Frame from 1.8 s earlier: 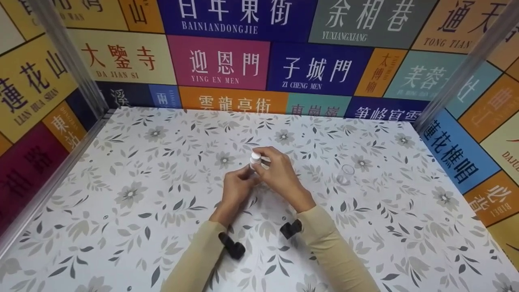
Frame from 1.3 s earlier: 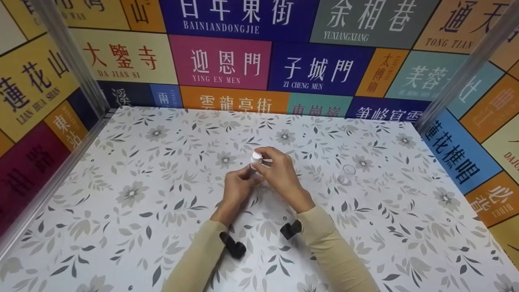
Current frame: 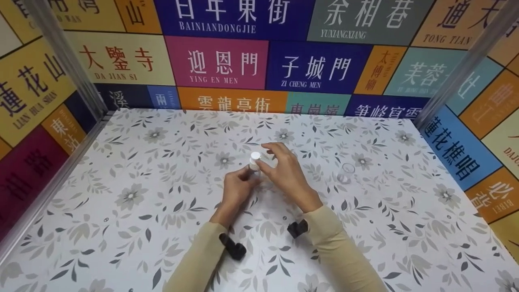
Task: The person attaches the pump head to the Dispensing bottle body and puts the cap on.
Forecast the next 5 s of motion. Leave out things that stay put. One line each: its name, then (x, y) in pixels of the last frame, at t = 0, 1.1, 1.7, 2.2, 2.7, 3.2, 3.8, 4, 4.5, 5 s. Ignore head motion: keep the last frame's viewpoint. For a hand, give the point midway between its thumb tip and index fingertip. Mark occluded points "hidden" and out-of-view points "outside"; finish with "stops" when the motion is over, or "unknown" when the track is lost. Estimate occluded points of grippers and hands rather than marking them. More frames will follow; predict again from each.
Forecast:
right hand: (263, 151) (296, 150) (314, 148) (325, 150) (337, 152) (343, 153) (348, 159) (348, 161) (348, 164) (347, 168)

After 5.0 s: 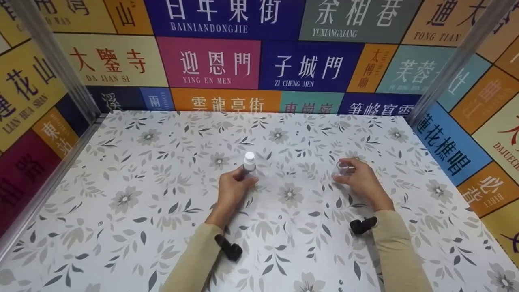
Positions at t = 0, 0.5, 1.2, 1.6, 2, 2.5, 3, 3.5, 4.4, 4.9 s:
clear plastic cap: (342, 170) (342, 169) (340, 166) (338, 164) (335, 164) (336, 163) (334, 159) (329, 153) (315, 145) (307, 145)
right hand: (341, 166) (341, 166) (342, 160) (341, 158) (340, 161) (341, 159) (337, 155) (332, 150) (320, 143) (312, 142)

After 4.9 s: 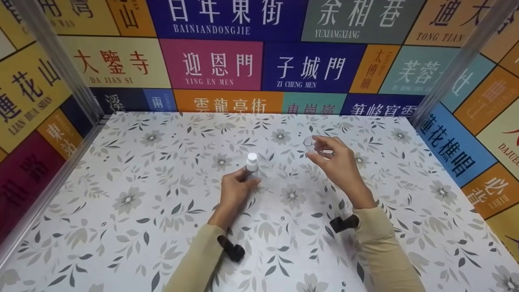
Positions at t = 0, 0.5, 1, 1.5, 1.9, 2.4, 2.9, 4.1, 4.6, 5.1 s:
clear plastic cap: (310, 146) (301, 145) (291, 143) (278, 145) (273, 147) (267, 146) (260, 145) (257, 150) (255, 152) (252, 155)
right hand: (315, 143) (308, 143) (298, 142) (284, 143) (282, 145) (273, 142) (266, 141) (261, 141) (258, 144) (256, 146)

